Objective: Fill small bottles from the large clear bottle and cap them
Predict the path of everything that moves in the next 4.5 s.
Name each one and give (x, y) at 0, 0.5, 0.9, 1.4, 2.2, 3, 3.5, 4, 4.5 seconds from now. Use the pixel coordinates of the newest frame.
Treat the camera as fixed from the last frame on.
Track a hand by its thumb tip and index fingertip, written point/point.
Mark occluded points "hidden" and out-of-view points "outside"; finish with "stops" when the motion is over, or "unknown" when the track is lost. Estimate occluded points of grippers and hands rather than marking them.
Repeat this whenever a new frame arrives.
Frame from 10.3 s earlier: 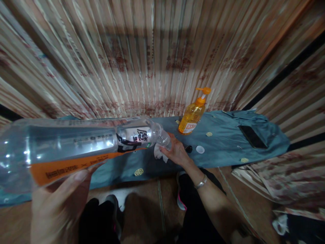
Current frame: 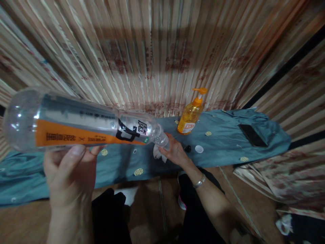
large clear bottle with orange label: (84, 126) (105, 133) (118, 137) (130, 142) (117, 143) stops
small clear bottle with pink label: (162, 140) (162, 136) (163, 134) (165, 133) (165, 133) (166, 131) (158, 135) (156, 134) (161, 138)
black bottle cap: (188, 148) (188, 148) (188, 148) (188, 148) (188, 148) (188, 148) (188, 148) (185, 140) (181, 129)
left hand: (87, 141)/(73, 143) (91, 141)/(90, 140) (101, 145)/(111, 143) (116, 150)/(125, 148) (119, 153)/(129, 149) (148, 143)/(148, 139) (157, 139)/(155, 137) (158, 140)/(155, 137) (164, 144)/(161, 139)
right hand: (160, 148)/(161, 135) (161, 146)/(162, 133) (161, 144)/(164, 132) (162, 141)/(166, 131) (162, 140)/(167, 132) (161, 140)/(167, 132) (154, 145)/(156, 135) (187, 144)/(185, 136) (178, 134)/(175, 128)

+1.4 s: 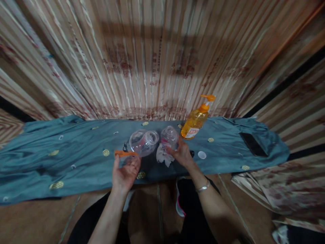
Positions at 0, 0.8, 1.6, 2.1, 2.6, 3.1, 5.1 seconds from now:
large clear bottle with orange label: (135, 146) (122, 146) stops
small clear bottle with pink label: (170, 138) (170, 138) (171, 137) (163, 141) (160, 139) (165, 143) (168, 146)
black bottle cap: (192, 153) (192, 153) (192, 153) (192, 153) (190, 146) (187, 137) hidden
left hand: (120, 153)/(129, 152) (122, 156)/(132, 153) (153, 148)/(152, 144) (161, 144)/(160, 141) (162, 145)/(159, 142) (167, 149)/(164, 144) (169, 151)/(166, 145)
right hand: (166, 146)/(170, 137) (166, 145)/(171, 137) (166, 145)/(172, 137) (159, 151)/(160, 140) (190, 151)/(188, 142) (183, 141)/(181, 134) (168, 139)/(174, 135)

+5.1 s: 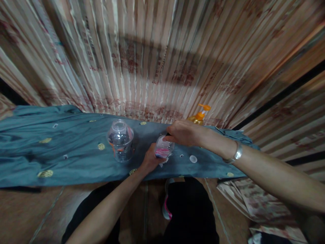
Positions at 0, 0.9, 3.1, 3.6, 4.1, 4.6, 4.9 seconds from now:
small clear bottle with pink label: (164, 146) (163, 146) hidden (157, 142) (158, 142) (160, 142) (162, 142)
black bottle cap: hidden (167, 136) hidden (159, 130) (159, 130) (162, 130) (162, 130)
crumpled white tissue: (164, 162) (164, 162) (157, 154) (167, 131) (169, 133) (170, 135) (170, 137)
right hand: (166, 139)/(172, 136) (167, 140)/(167, 135) (159, 158)/(157, 147) (169, 138)/(165, 129) (169, 147)/(167, 134) (169, 147)/(167, 136) (170, 146)/(170, 136)

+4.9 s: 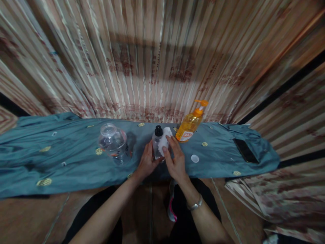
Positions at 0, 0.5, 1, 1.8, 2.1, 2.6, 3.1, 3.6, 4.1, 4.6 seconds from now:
small clear bottle with pink label: (158, 144) (164, 145) (161, 143) (165, 143) (163, 143) (158, 141) (155, 140) (156, 140) (153, 139) (153, 135)
black bottle cap: (158, 131) (167, 133) (162, 132) (166, 131) (165, 130) (150, 122) (149, 120) (147, 123) (142, 122) (148, 118)
crumpled white tissue: (165, 138) (169, 158) (170, 147) (174, 142) (173, 138) (168, 147) (162, 160) (168, 158) (172, 158) (166, 155)
left hand: (161, 153)/(157, 143) (161, 150)/(158, 140) (163, 147)/(160, 140) (163, 150)/(159, 142) (162, 149)/(159, 142) (160, 144)/(157, 139) (157, 141)/(154, 137) (160, 145)/(159, 141) (155, 138)/(151, 134) (155, 136)/(150, 132)
right hand: (165, 148)/(165, 137) (169, 152)/(165, 148) (169, 150)/(169, 144) (172, 147)/(171, 141) (172, 149)/(170, 139) (169, 147)/(167, 144) (164, 151)/(161, 156) (169, 148)/(167, 157) (173, 150)/(172, 158) (163, 157)/(168, 142)

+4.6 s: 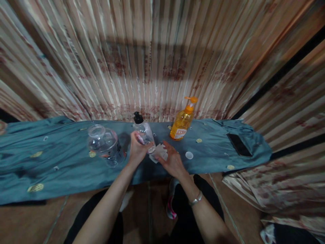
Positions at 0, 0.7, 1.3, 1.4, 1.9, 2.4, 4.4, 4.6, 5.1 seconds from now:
small clear bottle with pink label: (145, 135) (182, 136) (186, 136) (185, 136) (183, 139) stops
black bottle cap: (138, 118) (186, 123) (191, 123) (191, 123) (190, 123) (190, 123) hidden hidden hidden
white bottle cap: (189, 155) (189, 155) (189, 155) (189, 155) (189, 155) (181, 154) hidden hidden hidden
left hand: (147, 136)/(142, 132) (184, 142)/(179, 134) (188, 145)/(184, 136) (187, 145)/(184, 136) (177, 151)/(173, 140) (147, 175)/(140, 157) (110, 150)/(103, 140) stops
right hand: (156, 156)/(161, 141) (183, 147)/(180, 142) (185, 145)/(185, 141) (184, 145)/(184, 141) (186, 151)/(189, 143) (180, 155)/(180, 156) (100, 144)/(91, 135) (102, 142)/(105, 138) (95, 141)/(106, 137)

